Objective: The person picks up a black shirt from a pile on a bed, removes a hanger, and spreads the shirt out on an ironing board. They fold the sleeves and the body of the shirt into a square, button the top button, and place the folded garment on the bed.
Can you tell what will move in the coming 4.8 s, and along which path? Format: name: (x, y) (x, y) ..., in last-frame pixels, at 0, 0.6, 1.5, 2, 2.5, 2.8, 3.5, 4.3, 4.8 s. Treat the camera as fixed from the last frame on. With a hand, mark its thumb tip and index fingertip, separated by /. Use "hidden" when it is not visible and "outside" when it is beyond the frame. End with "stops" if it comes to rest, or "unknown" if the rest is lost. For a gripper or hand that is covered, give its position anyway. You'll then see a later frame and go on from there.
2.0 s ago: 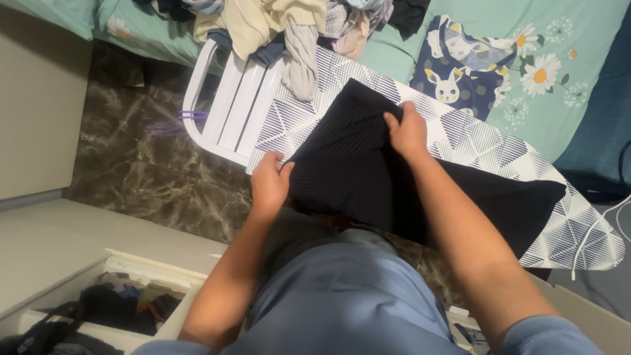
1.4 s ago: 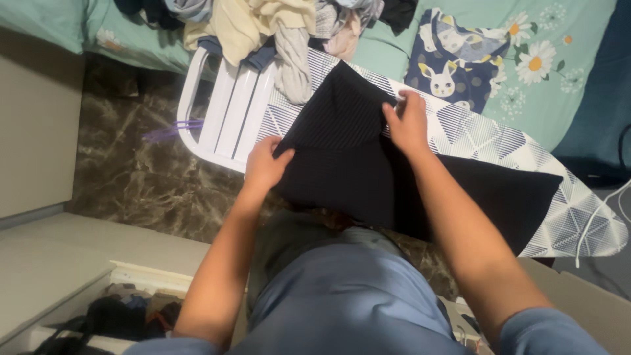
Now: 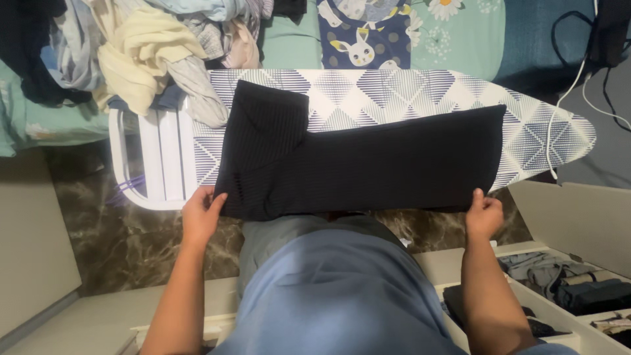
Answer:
black ribbed shirt: (355, 170) (353, 169) (351, 172) (337, 170) (332, 173) stops
left hand: (224, 196)/(218, 192) (220, 192)/(208, 193) (214, 186)/(208, 191) (228, 221)/(240, 220) (254, 217)/(249, 233) (245, 215)/(238, 221) (220, 213)/(226, 210) (189, 216)/(195, 222) (183, 221)/(179, 230)
right hand: (477, 190)/(484, 201) (488, 181)/(494, 188) (478, 168)/(488, 164) (343, 151)/(359, 134) (339, 151)/(357, 135) (340, 150)/(358, 136) stops

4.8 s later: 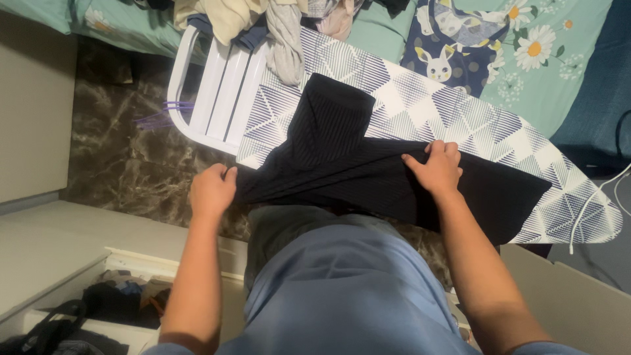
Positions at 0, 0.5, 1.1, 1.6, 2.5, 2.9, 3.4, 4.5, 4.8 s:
black ribbed shirt: (386, 179) (386, 178) (386, 178) (387, 181) (388, 181) (402, 187) (397, 185) (437, 145) (428, 144)
left hand: (231, 168)/(223, 175) (235, 169)/(234, 171) (251, 220)/(256, 206) (223, 173)/(230, 175) (232, 185)/(212, 164) (303, 137)/(288, 125) (276, 98)/(268, 107) outside outside
right hand: (405, 160)/(429, 154) (405, 159)/(430, 153) (405, 157)/(431, 153) (407, 158)/(432, 154) (411, 159)/(438, 149) (447, 176)/(464, 165) (518, 201)/(542, 204) outside (592, 132)/(603, 132)

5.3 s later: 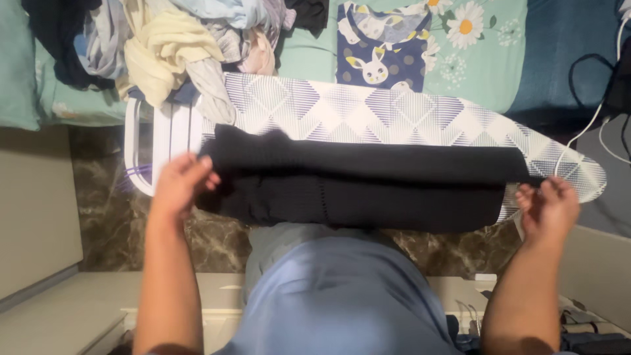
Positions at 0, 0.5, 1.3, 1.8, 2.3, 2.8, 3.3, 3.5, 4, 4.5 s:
black ribbed shirt: (360, 183) (361, 197) (352, 200) (355, 205) (361, 189) (354, 180) (354, 179) (350, 177) (339, 176) (332, 176)
left hand: (209, 161)/(208, 166) (206, 206)/(202, 208) (219, 164)/(215, 171) (190, 169)/(186, 169) (188, 117)/(183, 114) (222, 160)/(197, 151) (195, 158)/(193, 161) (200, 164)/(178, 167) (201, 205)/(206, 196) (178, 195)/(174, 187)
right hand: (545, 184)/(551, 178) (525, 206)/(540, 201) (498, 170)/(502, 174) (532, 176)/(541, 178) (567, 139)/(582, 137) (493, 187)/(511, 186) (494, 190)/(519, 189) (418, 182)/(433, 166) (297, 199)/(278, 178) (304, 198)/(284, 177)

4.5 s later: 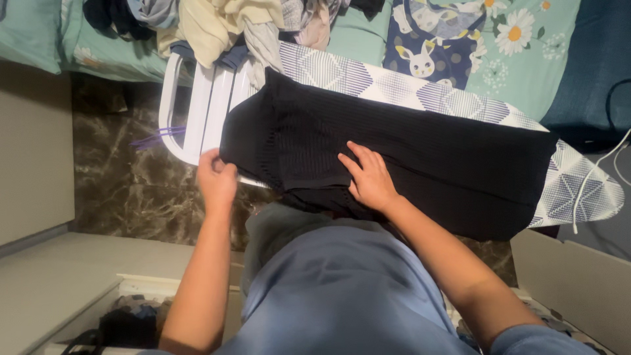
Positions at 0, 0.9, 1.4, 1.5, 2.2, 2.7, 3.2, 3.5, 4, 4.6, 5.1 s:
left hand: (229, 158)/(225, 149) (254, 159)/(269, 182) (253, 154)/(256, 167) (254, 160)/(264, 160) (238, 157)/(214, 154) (289, 183)/(306, 155) (289, 120)/(280, 130) (268, 95)/(246, 84) (278, 122)/(283, 106) (266, 122)/(249, 110) (336, 171)/(334, 154)
right hand: (355, 180)/(341, 155) (352, 186)/(336, 159) (353, 183)/(336, 162) (352, 185)/(336, 163) (350, 190)/(338, 168) (350, 166)/(347, 153) (351, 136)/(357, 134) (353, 141)/(366, 125) (379, 163)/(387, 143) (386, 172)/(393, 152) (461, 201)/(473, 192)

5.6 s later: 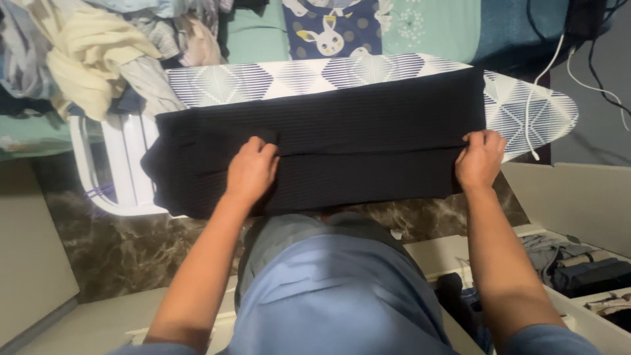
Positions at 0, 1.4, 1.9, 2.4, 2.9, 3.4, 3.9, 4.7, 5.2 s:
black ribbed shirt: (325, 150) (325, 162) (325, 154) (316, 155) (319, 150) (321, 151) (319, 147) (318, 149) (306, 167)
left hand: (277, 161)/(273, 155) (206, 202)/(195, 202) (193, 206)/(209, 210) (192, 213)/(198, 217) (239, 206)/(238, 218) (230, 223)/(236, 212) (263, 207)/(259, 208) (241, 245)/(241, 234) (263, 245)/(247, 229)
right hand: (470, 145)/(467, 141) (467, 162)/(485, 151) (468, 174)/(459, 169) (495, 173)/(500, 172) (413, 193)/(406, 193) (407, 192)/(396, 188) (380, 199)/(375, 200) (404, 186)/(405, 192) (283, 251)/(283, 237)

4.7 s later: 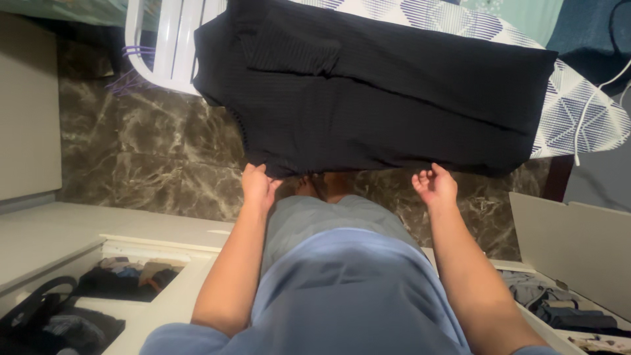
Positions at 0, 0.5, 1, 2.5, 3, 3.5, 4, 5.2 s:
black ribbed shirt: (370, 97) (370, 92) (367, 84) (365, 89) (365, 90) (370, 95) (379, 93) (367, 101)
left hand: (264, 165)/(266, 155) (298, 159)/(286, 140) (320, 159)/(316, 156) (308, 200)/(304, 191) (283, 173)/(279, 163) (286, 213)/(281, 200) (278, 211)/(277, 196) (224, 125)/(233, 128)
right hand: (434, 163)/(434, 169) (318, 169)/(322, 156) (337, 131)/(335, 135) (325, 180)/(334, 175) (321, 199)/(313, 194) (340, 203)/(341, 195) (344, 205)/(335, 197) (498, 183)/(488, 167)

